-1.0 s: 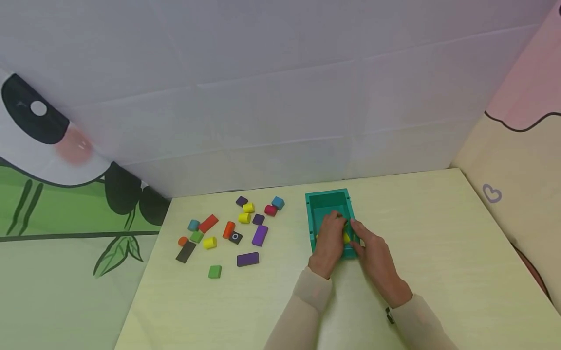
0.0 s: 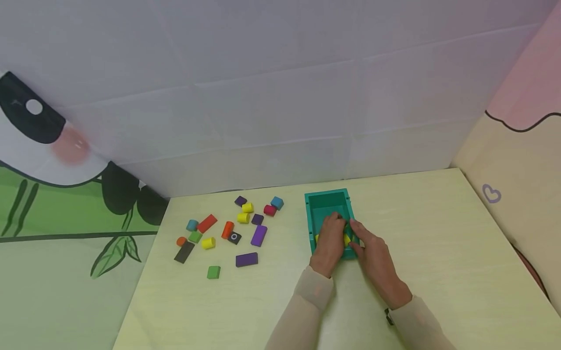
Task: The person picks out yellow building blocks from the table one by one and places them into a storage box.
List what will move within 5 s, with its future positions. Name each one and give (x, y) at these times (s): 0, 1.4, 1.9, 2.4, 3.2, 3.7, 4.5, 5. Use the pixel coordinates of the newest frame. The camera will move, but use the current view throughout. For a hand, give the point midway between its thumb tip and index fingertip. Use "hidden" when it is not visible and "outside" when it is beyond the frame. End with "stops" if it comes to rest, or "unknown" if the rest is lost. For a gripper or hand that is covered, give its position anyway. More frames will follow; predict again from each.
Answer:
left hand: (337, 228) (304, 211) (276, 209) (249, 211) (240, 215) stops

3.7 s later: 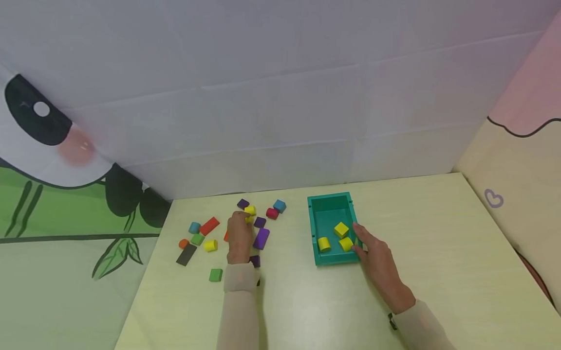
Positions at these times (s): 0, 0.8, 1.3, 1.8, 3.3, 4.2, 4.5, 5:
yellow cylinder block: (248, 220) (248, 220) (246, 219) (262, 217) (311, 213) (330, 222) hidden hidden
left hand: (242, 218) (240, 220) (240, 219) (257, 217) (305, 213) (323, 223) (323, 226) (325, 229)

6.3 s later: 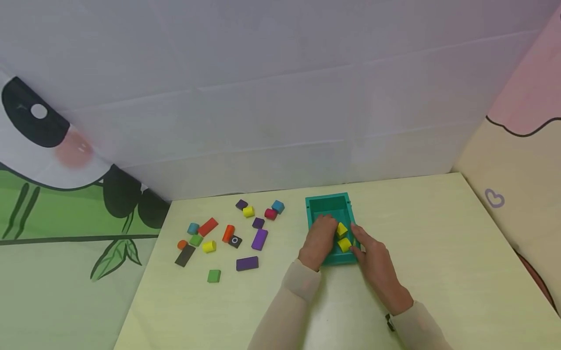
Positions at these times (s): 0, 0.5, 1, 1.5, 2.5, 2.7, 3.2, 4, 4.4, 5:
left hand: (327, 230) (327, 230) (328, 228) (319, 213) (252, 208) (247, 209) (246, 211) (243, 212) (244, 213) (249, 211)

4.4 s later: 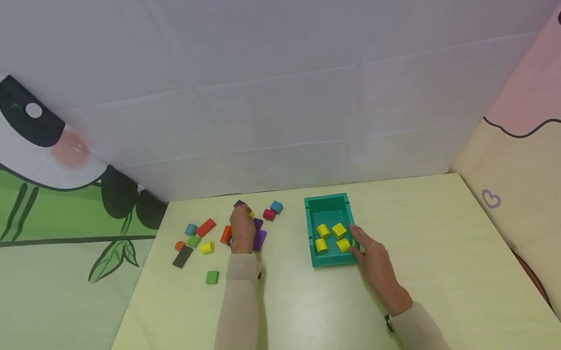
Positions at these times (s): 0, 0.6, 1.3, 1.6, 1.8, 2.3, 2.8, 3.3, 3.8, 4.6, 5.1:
yellow cylinder block: (251, 214) (254, 212) (282, 206) (296, 205) (306, 207) (325, 208) (336, 213) (340, 213) hidden hidden hidden
left hand: (242, 214) (248, 212) (275, 207) (289, 206) (299, 207) (316, 209) (327, 212) (331, 213) (334, 216) stops

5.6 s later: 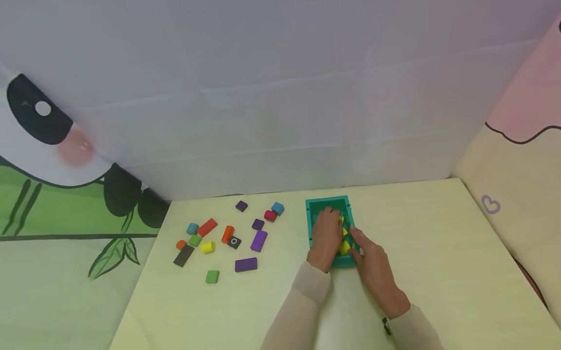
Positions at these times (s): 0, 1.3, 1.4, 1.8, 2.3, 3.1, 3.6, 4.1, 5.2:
yellow cylinder block: (208, 247) (208, 247) (208, 247) (208, 247) (212, 242) (215, 243) (217, 241) (234, 234) (287, 215)
left hand: (332, 217) (256, 221) (250, 223) (225, 232) (208, 241) (207, 244) (211, 241) (228, 232) (281, 215)

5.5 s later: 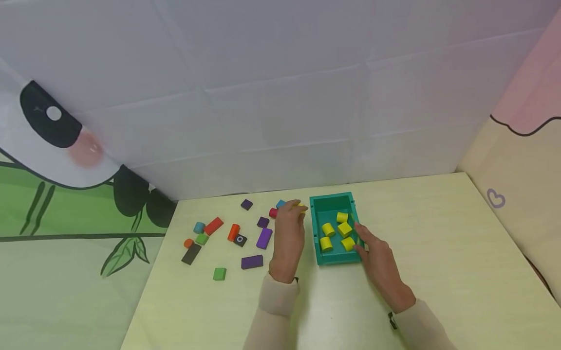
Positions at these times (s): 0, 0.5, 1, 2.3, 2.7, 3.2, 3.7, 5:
yellow cylinder block: (302, 206) (319, 206) (329, 211) hidden hidden hidden hidden hidden
left hand: (297, 211) (314, 212) (322, 213) (326, 216) stops

